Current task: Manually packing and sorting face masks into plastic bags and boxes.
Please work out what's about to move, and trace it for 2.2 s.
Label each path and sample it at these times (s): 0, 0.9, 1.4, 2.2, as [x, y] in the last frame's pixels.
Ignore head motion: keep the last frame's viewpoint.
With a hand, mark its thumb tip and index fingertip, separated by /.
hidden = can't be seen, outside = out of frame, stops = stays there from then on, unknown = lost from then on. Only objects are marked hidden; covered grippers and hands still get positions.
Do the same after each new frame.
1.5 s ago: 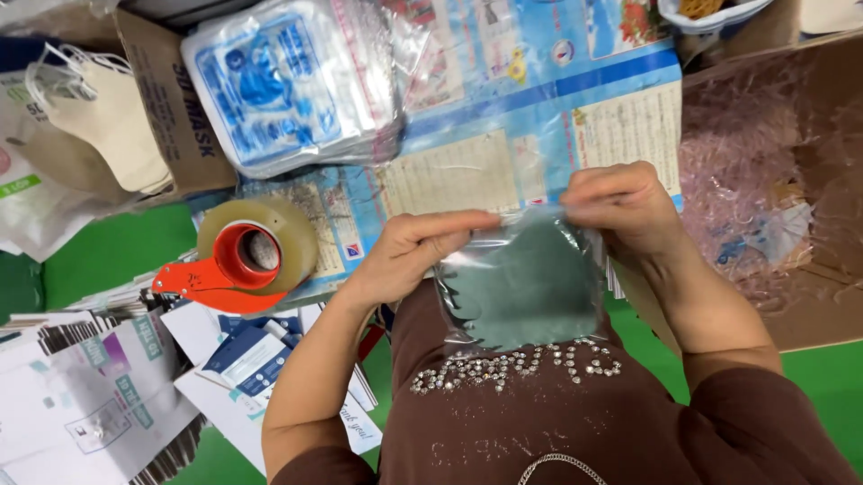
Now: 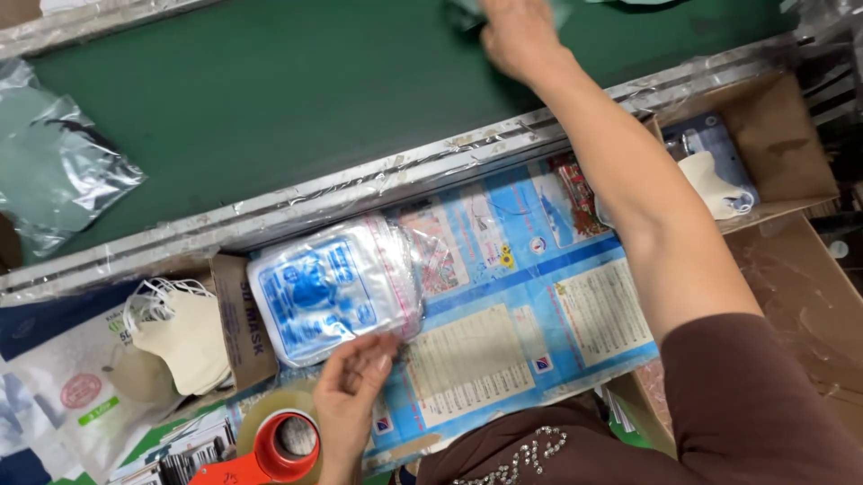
stack of green masks with black ear loops: [502, 13] [489, 356] [484, 374] [486, 374]
left hand: [381, 361]/[371, 334] [374, 384]/[444, 348] [477, 388]/[464, 347] [481, 390]/[480, 356]
right hand: [491, 25]/outside [515, 370]/[503, 330] [492, 369]/[479, 330] [492, 365]/[480, 334]

